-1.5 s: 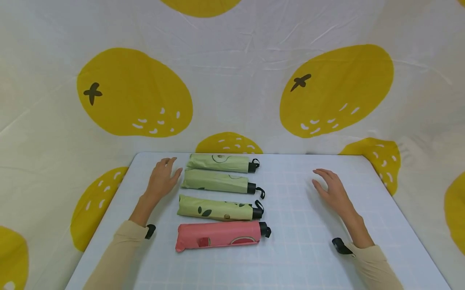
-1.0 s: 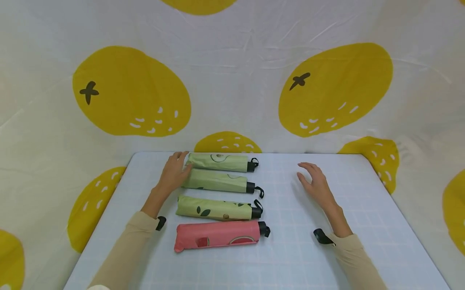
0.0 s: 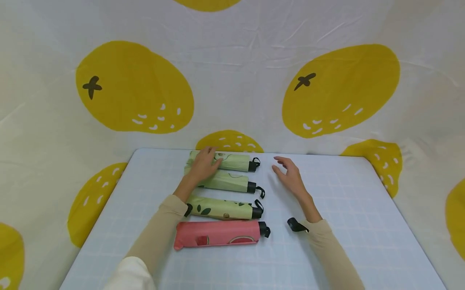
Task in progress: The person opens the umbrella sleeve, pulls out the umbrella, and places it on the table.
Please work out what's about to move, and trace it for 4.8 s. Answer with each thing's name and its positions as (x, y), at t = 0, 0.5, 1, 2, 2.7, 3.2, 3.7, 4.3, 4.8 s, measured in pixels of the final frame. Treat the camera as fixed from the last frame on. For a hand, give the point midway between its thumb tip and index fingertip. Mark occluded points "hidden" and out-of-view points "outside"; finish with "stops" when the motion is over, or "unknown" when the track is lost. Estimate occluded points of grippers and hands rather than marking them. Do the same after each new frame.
left hand: (218, 154) (229, 156) (234, 161) stops
right hand: (273, 163) (262, 163) (255, 165) (249, 170) (257, 165) (262, 166) (255, 164) (254, 165) (260, 166)

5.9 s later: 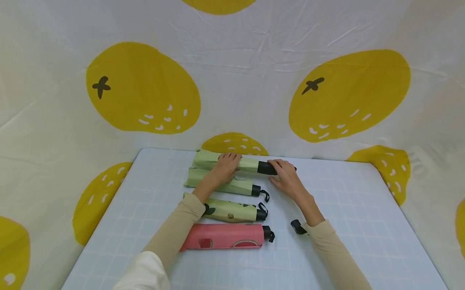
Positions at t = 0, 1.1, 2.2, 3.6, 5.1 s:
black folded umbrella with yellow tip: (272, 168) (275, 170) (283, 172) (307, 175) (307, 171)
right hand: (268, 170) (266, 170) (278, 173) (305, 176) (297, 176)

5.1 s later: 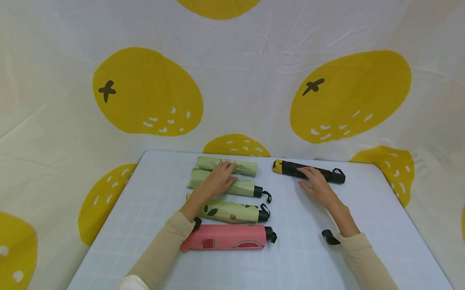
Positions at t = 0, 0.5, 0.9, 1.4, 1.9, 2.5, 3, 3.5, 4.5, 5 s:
black folded umbrella with yellow tip: (258, 192) (258, 192) (258, 192) (258, 192) (258, 192) (262, 184) (262, 183) (265, 183) (266, 184) (268, 186)
left hand: (237, 173) (236, 180) (236, 183) (238, 187) (240, 188) (241, 184) (244, 184) (243, 185) stops
right hand: (298, 177) (285, 182) (275, 186) (267, 187) (260, 189) (257, 183) (257, 183) (263, 185) (267, 185) (259, 187)

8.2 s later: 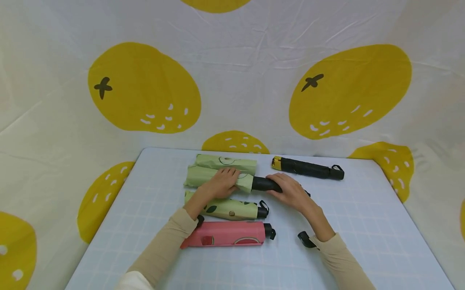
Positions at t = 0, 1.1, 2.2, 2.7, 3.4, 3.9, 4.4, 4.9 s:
black folded umbrella with yellow tip: (271, 185) (274, 186) (280, 185) (290, 185) (305, 186) (309, 188) stops
right hand: (266, 186) (264, 186) (271, 187) (282, 187) (297, 186) (302, 188) (301, 187) (294, 189)

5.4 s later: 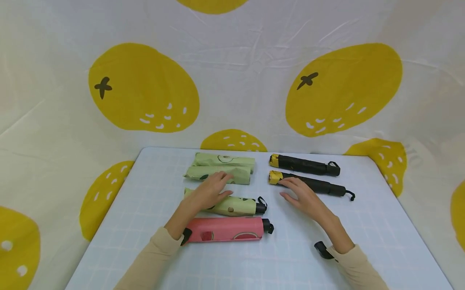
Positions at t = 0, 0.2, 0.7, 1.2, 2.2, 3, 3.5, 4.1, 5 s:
black folded umbrella with wrist loop: (261, 208) (261, 208) (261, 208) (260, 207) (262, 209) (263, 199) (266, 198) stops
left hand: (232, 186) (231, 190) (229, 199) (229, 204) (237, 205) (238, 206) (237, 204) (232, 202) (231, 200)
right hand: (280, 191) (274, 195) (262, 202) (253, 209) (253, 209) (255, 202) (258, 201) (270, 198) (259, 200)

